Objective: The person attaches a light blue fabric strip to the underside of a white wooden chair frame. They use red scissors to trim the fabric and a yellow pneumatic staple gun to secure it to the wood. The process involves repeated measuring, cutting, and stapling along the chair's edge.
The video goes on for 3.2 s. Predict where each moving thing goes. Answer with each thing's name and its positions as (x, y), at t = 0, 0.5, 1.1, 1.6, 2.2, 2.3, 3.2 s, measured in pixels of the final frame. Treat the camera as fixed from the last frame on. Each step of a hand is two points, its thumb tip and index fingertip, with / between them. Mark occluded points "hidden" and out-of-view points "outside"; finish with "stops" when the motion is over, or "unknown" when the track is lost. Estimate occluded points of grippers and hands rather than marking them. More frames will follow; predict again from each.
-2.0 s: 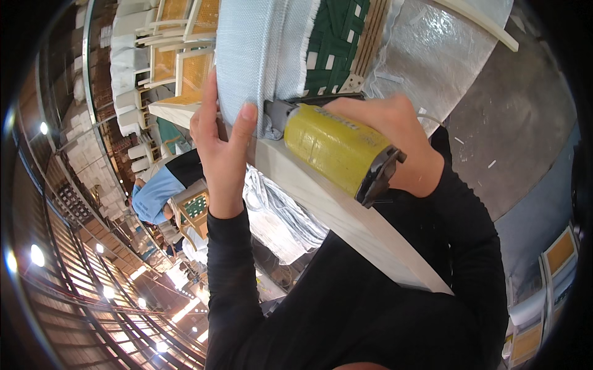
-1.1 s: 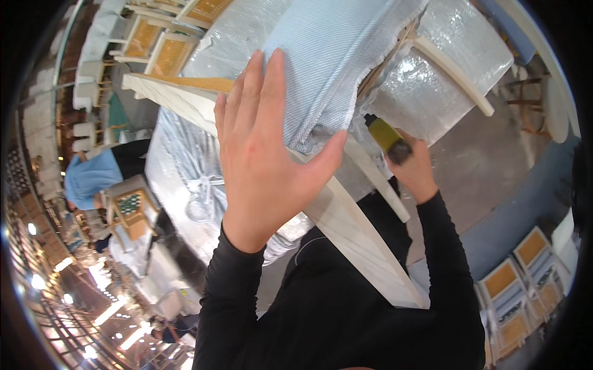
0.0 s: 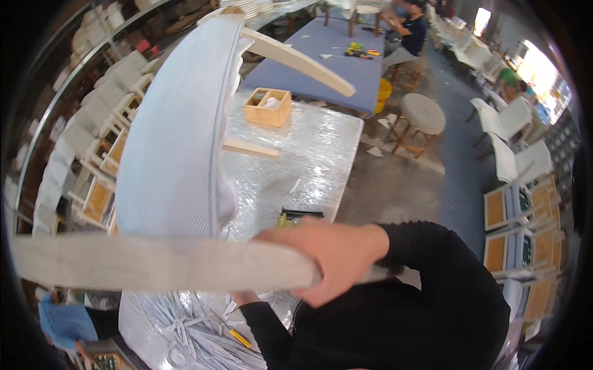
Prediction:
white wooden chair with light blue seat: (190, 153) (178, 211) (183, 241) (192, 211) (191, 190) (179, 182) (150, 193)
yellow pneumatic staple gun: (296, 218) (296, 218) (296, 218) (296, 218) (296, 218) (297, 219) (320, 152)
left hand: (221, 265)/(227, 253) (199, 300)/(201, 304) (212, 315)/(206, 317) (205, 301)/(208, 302) (186, 267)/(185, 272) (176, 257)/(175, 263) (162, 269)/(160, 275)
right hand: (290, 296)/(252, 256) (278, 176)/(262, 173) (279, 143)/(267, 150) (287, 142)/(269, 143) (312, 177)/(300, 188) (311, 210)/(303, 206) (282, 149)/(275, 154)

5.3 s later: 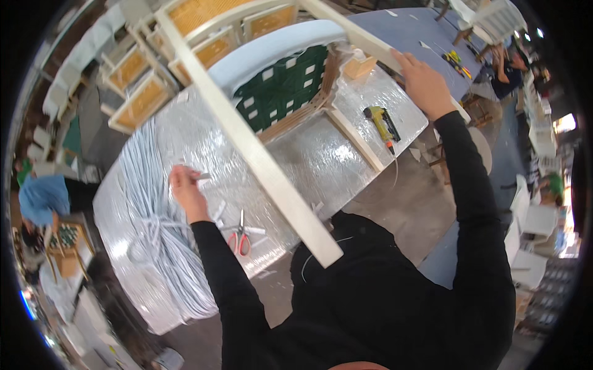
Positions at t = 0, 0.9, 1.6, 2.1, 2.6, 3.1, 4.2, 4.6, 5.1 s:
yellow pneumatic staple gun: (382, 125) (382, 125) (382, 125) (380, 124) (354, 94) (339, 64) (342, 59) stops
small light blue fabric piece: (200, 176) (359, 53) (338, 59) (328, 35) (328, 33) (325, 33) (322, 29) hidden hidden
left hand: (185, 166)/(188, 161) (353, 55)/(350, 49) (342, 48)/(343, 45) (331, 37)/(326, 34) (334, 35)/(339, 30) (330, 35)/(337, 30) (334, 35)/(324, 26) (323, 38)/(303, 39) (324, 38)/(303, 40)
right hand: (407, 75)/(398, 52) (363, 68)/(365, 55) (344, 77)/(339, 72) (376, 131)/(384, 119) (345, 106)/(355, 90) (328, 80)/(345, 63) (334, 70)/(337, 67) (331, 71)/(333, 68) (327, 73)/(330, 66)

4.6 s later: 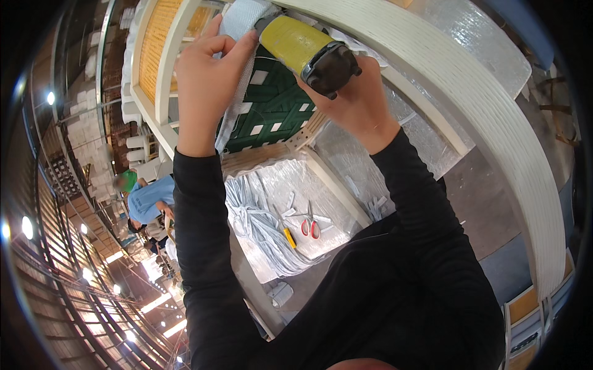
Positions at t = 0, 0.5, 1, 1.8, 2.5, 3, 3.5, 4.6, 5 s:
yellow pneumatic staple gun: (304, 50) (301, 46) (290, 68) (367, 120) (341, 137) (223, 194) (215, 202) (347, 78) (273, 79)
left hand: (254, 38)/(233, 59) (253, 40)/(232, 63) (251, 47)/(227, 69) (300, 109)/(273, 87) (213, 156)/(211, 163) (211, 146)/(210, 153) (209, 147)/(210, 152) (230, 41)/(224, 30) (240, 50)/(222, 15)
right hand: (300, 81)/(306, 66) (302, 79)/(305, 61) (306, 90)/(305, 74) (379, 134)/(381, 123) (349, 145)/(349, 136) (253, 172)/(247, 152) (248, 178)/(239, 157) (332, 85)/(333, 67) (285, 93)/(287, 77)

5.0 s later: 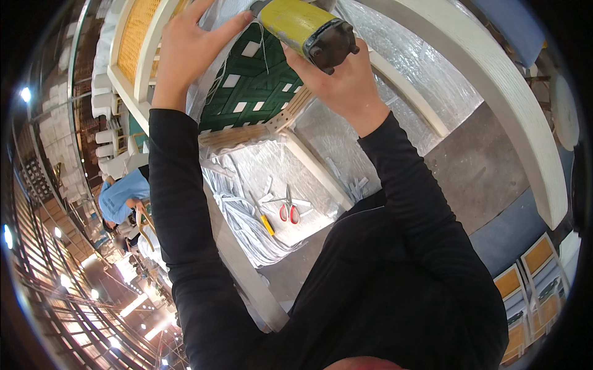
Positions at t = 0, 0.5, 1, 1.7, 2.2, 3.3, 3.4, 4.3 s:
yellow pneumatic staple gun: (304, 30) (300, 30) (295, 41) (278, 60) (261, 83) (364, 111) (364, 112) (276, 79)
left hand: (242, 17)/outside (240, 22)/outside (234, 38)/outside (225, 61)/(200, 5) (215, 79)/(193, 19) (207, 77)/(202, 76) (208, 78)/(204, 76) (218, 69)/(189, 33)
right hand: (285, 62)/(290, 45) (282, 65)/(287, 45) (278, 76)/(281, 58) (268, 94)/(271, 76) (256, 115)/(258, 93) (367, 123)/(369, 106) (368, 124)/(370, 107) (258, 106)/(263, 92)

